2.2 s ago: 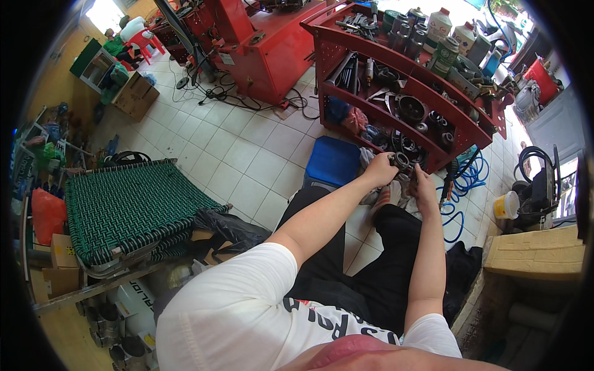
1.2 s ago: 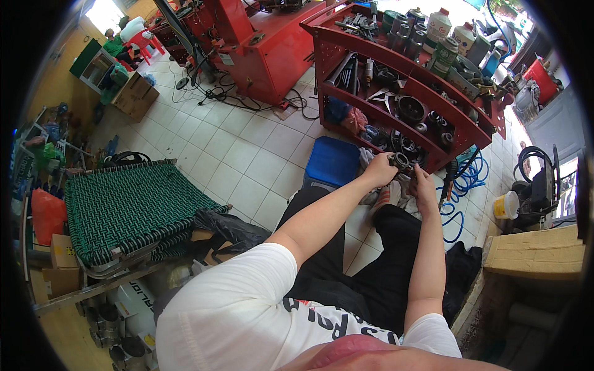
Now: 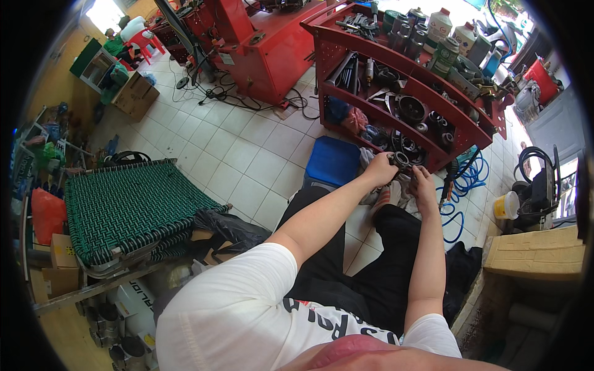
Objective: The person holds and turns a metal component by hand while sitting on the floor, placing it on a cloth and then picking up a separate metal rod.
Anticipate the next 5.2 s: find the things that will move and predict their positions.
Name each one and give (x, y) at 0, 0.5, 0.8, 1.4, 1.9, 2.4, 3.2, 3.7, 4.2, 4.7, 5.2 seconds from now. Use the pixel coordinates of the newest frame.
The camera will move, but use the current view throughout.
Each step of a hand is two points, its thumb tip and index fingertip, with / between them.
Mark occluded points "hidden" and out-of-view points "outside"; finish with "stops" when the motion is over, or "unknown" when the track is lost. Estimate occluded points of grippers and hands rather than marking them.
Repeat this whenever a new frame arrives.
metal puller tool with threaded rod: (400, 162) (401, 162) (398, 162) (393, 158) (390, 155) (383, 149) (379, 147) (364, 156) (338, 167) (335, 170) (330, 167)
small dark metal part: (411, 173) (411, 173) (403, 176) (411, 172) (439, 175) (441, 170) (436, 183) hidden hidden hidden hidden
left hand: (397, 166)/(401, 162) (397, 167)/(402, 163) (394, 165)/(398, 160) (393, 162)/(399, 160) (391, 155)/(397, 154) (385, 149)/(393, 147) (385, 148)/(390, 146) (364, 140)/(373, 143) (337, 155)/(342, 156) (334, 160)/(339, 162) (329, 157)/(335, 160)
right hand: (415, 166)/(413, 171) (417, 167)/(415, 169) (410, 162)/(402, 166) (416, 160)/(410, 164) (443, 164)/(439, 171) (445, 162)/(442, 170) (440, 174)/(436, 179) (418, 159)/(416, 165) (410, 185)/(412, 187) (404, 189)/(408, 193) (410, 189)/(414, 198)

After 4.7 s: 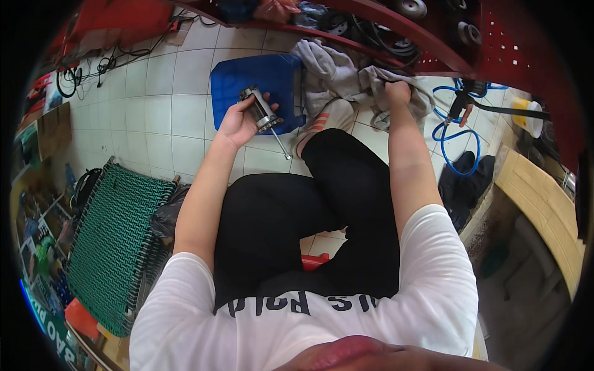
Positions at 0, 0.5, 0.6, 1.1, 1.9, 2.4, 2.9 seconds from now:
metal puller tool with threaded rod: (260, 109) (252, 104) (254, 103) (245, 108) (249, 99) (243, 99) (242, 98)
small dark metal part: hidden hidden hidden (371, 77) (350, 86) (357, 86) (273, 93)
left hand: (251, 95)/(261, 92) (244, 89)/(256, 89) (244, 89)/(256, 89) (250, 92)/(247, 90) (256, 90)/(245, 81) (234, 86)/(234, 79) (243, 90)/(237, 75)
right hand: (389, 84)/(396, 88) (398, 82)/(406, 93) (398, 82)/(404, 94) (364, 73)/(370, 79) (335, 86)/(344, 85) (338, 84)/(343, 83) (276, 81)/(273, 83)

